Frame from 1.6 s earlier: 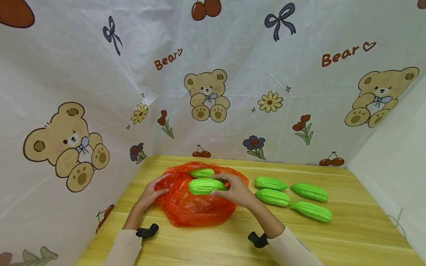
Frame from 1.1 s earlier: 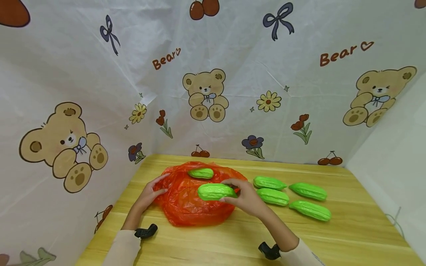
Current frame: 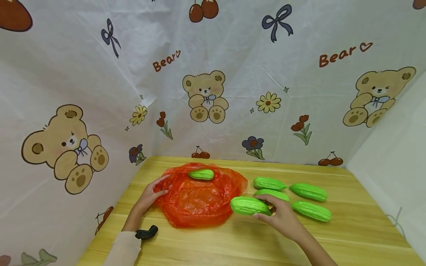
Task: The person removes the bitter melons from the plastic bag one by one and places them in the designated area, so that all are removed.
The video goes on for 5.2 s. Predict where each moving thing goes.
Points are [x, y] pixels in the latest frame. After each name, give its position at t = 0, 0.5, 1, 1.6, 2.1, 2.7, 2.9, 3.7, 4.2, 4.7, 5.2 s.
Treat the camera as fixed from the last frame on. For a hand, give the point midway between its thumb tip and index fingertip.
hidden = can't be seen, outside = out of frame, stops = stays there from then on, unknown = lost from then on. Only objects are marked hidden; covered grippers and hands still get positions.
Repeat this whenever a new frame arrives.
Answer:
green bitter melon: [251, 206] [262, 208] [267, 210] [271, 213] stops
right hand: [255, 207] [266, 210] [272, 212] [276, 215] [276, 215] [277, 216] [276, 216] [278, 217] stops

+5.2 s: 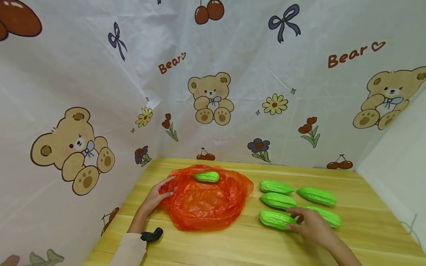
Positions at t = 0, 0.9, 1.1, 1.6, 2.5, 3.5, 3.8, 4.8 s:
right hand: [288, 222] [259, 193] [247, 189] [229, 181] [213, 176] [211, 176] [212, 178] [212, 180]

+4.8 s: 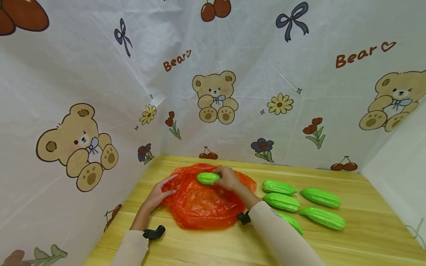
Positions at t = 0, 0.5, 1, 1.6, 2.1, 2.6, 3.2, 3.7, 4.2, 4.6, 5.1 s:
green bitter melon: [209, 178] [211, 180] [212, 181] [220, 180] [228, 183] [240, 186] [263, 192] [280, 199] [297, 207] [310, 214] [323, 222]
right hand: [214, 179] [217, 180] [219, 182] [228, 182] [237, 186] [251, 189] [275, 197] [292, 204] [311, 212] [324, 221] [338, 229]

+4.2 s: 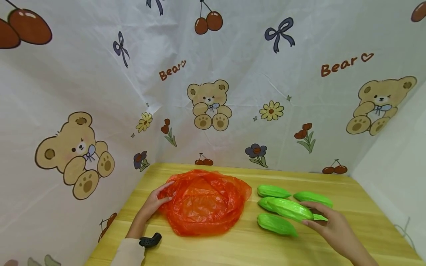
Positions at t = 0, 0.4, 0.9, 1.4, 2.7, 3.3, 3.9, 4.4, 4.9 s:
green bitter melon: [290, 209] [303, 216] [316, 223] [319, 228] [322, 239] stops
left hand: [175, 191] [175, 191] [175, 191] [175, 190] [174, 191] [175, 190] [172, 186] [161, 178] [157, 172]
right hand: [304, 214] [316, 222] [330, 230] [334, 234] [337, 242] [336, 243] [335, 243] [336, 242] [342, 227]

